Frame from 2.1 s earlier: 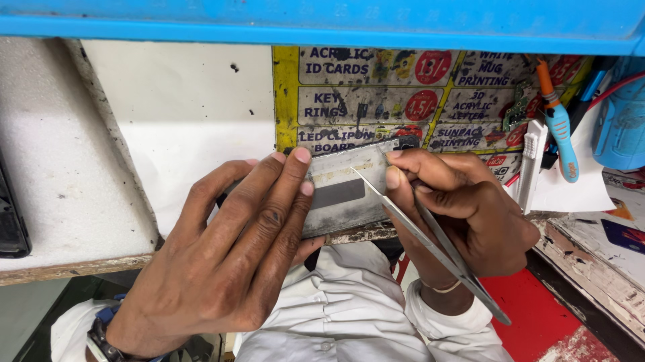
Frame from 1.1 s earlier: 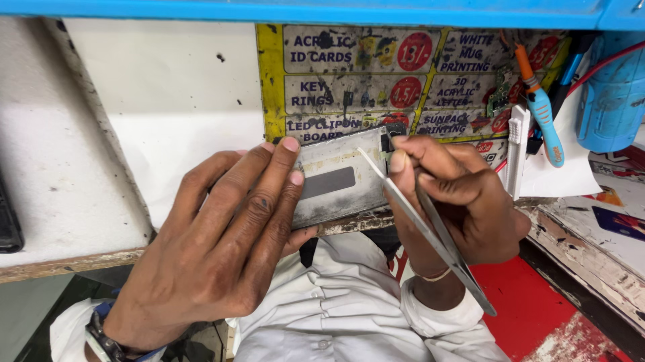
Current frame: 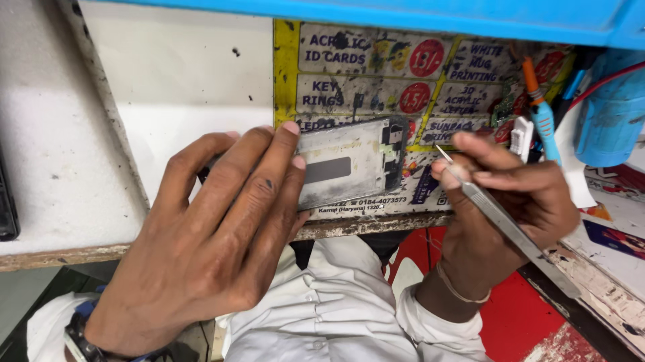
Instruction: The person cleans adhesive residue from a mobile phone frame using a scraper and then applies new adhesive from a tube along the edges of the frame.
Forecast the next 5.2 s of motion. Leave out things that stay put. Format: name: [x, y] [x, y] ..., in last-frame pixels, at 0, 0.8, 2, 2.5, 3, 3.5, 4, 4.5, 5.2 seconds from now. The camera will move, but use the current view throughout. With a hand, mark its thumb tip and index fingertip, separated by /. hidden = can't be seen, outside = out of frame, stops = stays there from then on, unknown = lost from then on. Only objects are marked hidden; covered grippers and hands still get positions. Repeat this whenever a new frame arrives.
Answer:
grey phone frame: [306, 172] [264, 217] [261, 204] [242, 187] [246, 182] [247, 200] [272, 196] [272, 196] [265, 193]
metal tweezers: [507, 223] [473, 309] [456, 285] [477, 104] [477, 90] [483, 63] [502, 35] [451, 63] hidden
left hand: [292, 220]/[295, 171] [343, 289]/[320, 214] [332, 293]/[297, 233] [321, 283]/[311, 225] [325, 278]/[320, 219] [320, 295]/[304, 249] outside outside [318, 264]/[301, 201]
right hand: [448, 159]/[491, 169] [426, 252]/[461, 241] [414, 250]/[435, 237] [449, 97]/[458, 59] [449, 86]/[464, 51] [442, 48]/[450, 22] [439, 21]/outside [438, 26]/[441, 11] [428, 39]/[428, 31]

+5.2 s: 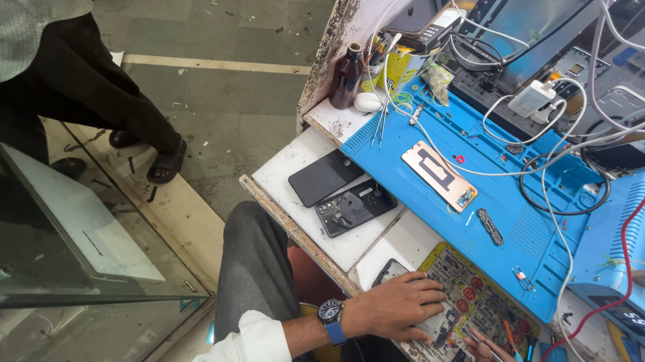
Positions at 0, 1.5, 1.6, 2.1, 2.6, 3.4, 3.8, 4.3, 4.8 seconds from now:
grey phone frame: [415, 301] [435, 325] stops
left hand: [427, 344]/[440, 306] outside/[476, 343] outside/[473, 346] outside/[474, 337] outside/[472, 340] outside/[471, 355] outside/[476, 338] outside/[471, 343] outside/[471, 344]
right hand: [475, 321]/[475, 319] outside [498, 360]/outside [499, 353]/[503, 355] outside outside outside outside outside

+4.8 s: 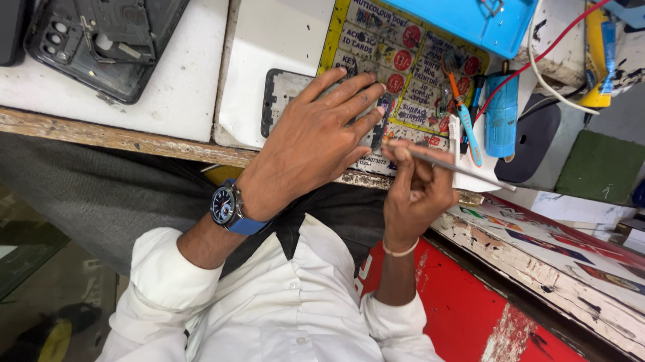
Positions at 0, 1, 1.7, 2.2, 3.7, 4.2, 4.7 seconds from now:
grey phone frame: [324, 110] [327, 110] [338, 106] [329, 99] [323, 102] [323, 102] [320, 107]
metal tweezers: [450, 167] [457, 155] [417, 95] stops
orange and blue toothbrush: [463, 113] [463, 113] [469, 115] [430, 165] [332, 209] [373, 182] [327, 141]
left hand: [364, 155]/[376, 111] [367, 155]/[379, 110] [320, 134]/[336, 96] [290, 132]/[302, 85] [307, 253]/[295, 264] [306, 252]/[304, 249] [330, 198]/[325, 165]
right hand: [401, 147]/[408, 145] [407, 139]/[413, 139] [472, 133]/[482, 126] [442, 177]/[437, 156] [352, 217]/[344, 201] [392, 187]/[382, 174] [351, 147]/[338, 134]

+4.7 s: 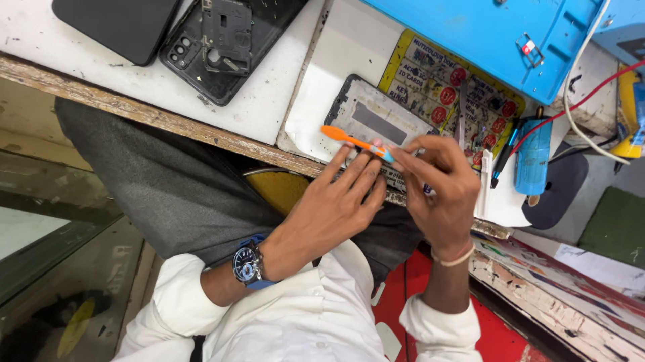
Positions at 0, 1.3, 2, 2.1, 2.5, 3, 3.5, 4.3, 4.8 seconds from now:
grey phone frame: [380, 125] [383, 127] [387, 121] [387, 122] [385, 122] [392, 117] [395, 123] [382, 148] [409, 138]
metal tweezers: [462, 121] [462, 121] [462, 121] [462, 121] [462, 121] [475, 120] [455, 130] [479, 178] [456, 155]
orange and blue toothbrush: [385, 154] [397, 119] [450, 196] [453, 198] [481, 196] [487, 125] stops
left hand: [376, 206]/[376, 175] [365, 199]/[376, 169] [368, 197]/[377, 169] [373, 196]/[380, 167] [376, 195]/[381, 170] [421, 181]/[445, 151] [384, 170]/[420, 127] [363, 174]/[384, 113] [369, 172]/[392, 102]
right hand: [403, 163]/[395, 149] [413, 135]/[413, 119] [471, 203]/[476, 189] [469, 204]/[475, 192] [495, 214]/[499, 201] [469, 165]/[485, 153] [453, 166]/[462, 170] [450, 186]/[458, 172] [422, 154]/[433, 151]

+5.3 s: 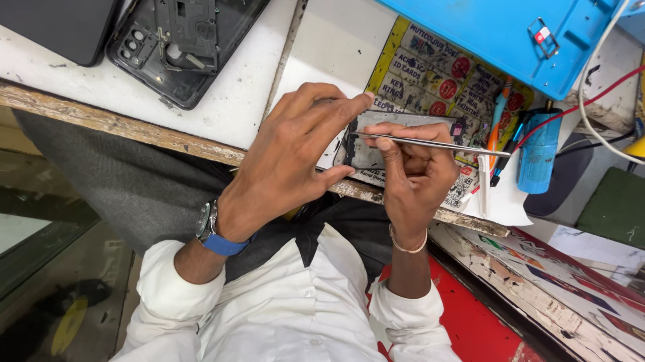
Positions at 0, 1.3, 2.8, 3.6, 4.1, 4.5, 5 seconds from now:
metal tweezers: [433, 144] [431, 137] [435, 134] [431, 157] stops
left hand: [351, 179]/[372, 94] [346, 177]/[364, 102] [348, 177]/[356, 97] [358, 129]/[361, 102] stops
right hand: [383, 133]/[398, 134] [380, 139]/[395, 136] [385, 122]/[400, 126] [380, 147]/[403, 153] [382, 147]/[404, 154] [384, 144]/[403, 150] [382, 143]/[400, 149]

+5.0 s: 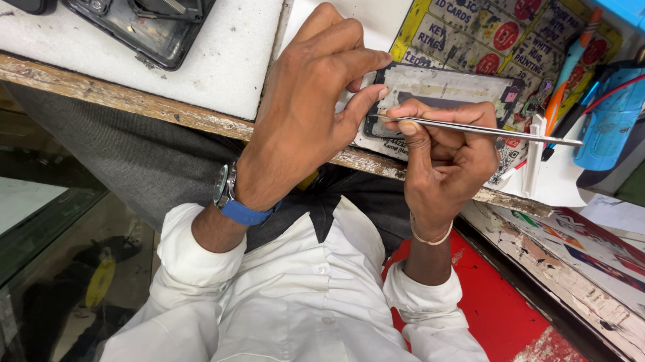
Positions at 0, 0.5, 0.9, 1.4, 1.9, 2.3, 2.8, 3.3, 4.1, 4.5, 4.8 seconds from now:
grey phone frame: [443, 107] [443, 105] [443, 106] [448, 105] [453, 106] [451, 106] [445, 106] [441, 104] [441, 104] [442, 107] [434, 93]
metal tweezers: [476, 129] [474, 127] [462, 138] [491, 123] [493, 118] [494, 117] [479, 122] [471, 154] [465, 156] [469, 150] [441, 131]
left hand: [382, 91]/[385, 57] [381, 88]/[382, 57] [383, 89]/[382, 60] [365, 136]/[377, 95] [374, 117]/[377, 100] [367, 114]/[372, 98] [354, 141]/[393, 71] [369, 141]/[400, 51] [371, 140]/[394, 66] [373, 142]/[396, 65] [350, 127]/[384, 37]
right hand: [407, 113]/[431, 121] [401, 118]/[427, 122] [403, 115]/[433, 126] [427, 109]/[450, 119] [424, 108]/[448, 118] [422, 107]/[448, 116] [411, 120]/[438, 117] [404, 130]/[438, 136] [404, 126]/[432, 134] [405, 115]/[438, 129] [402, 117]/[418, 118]

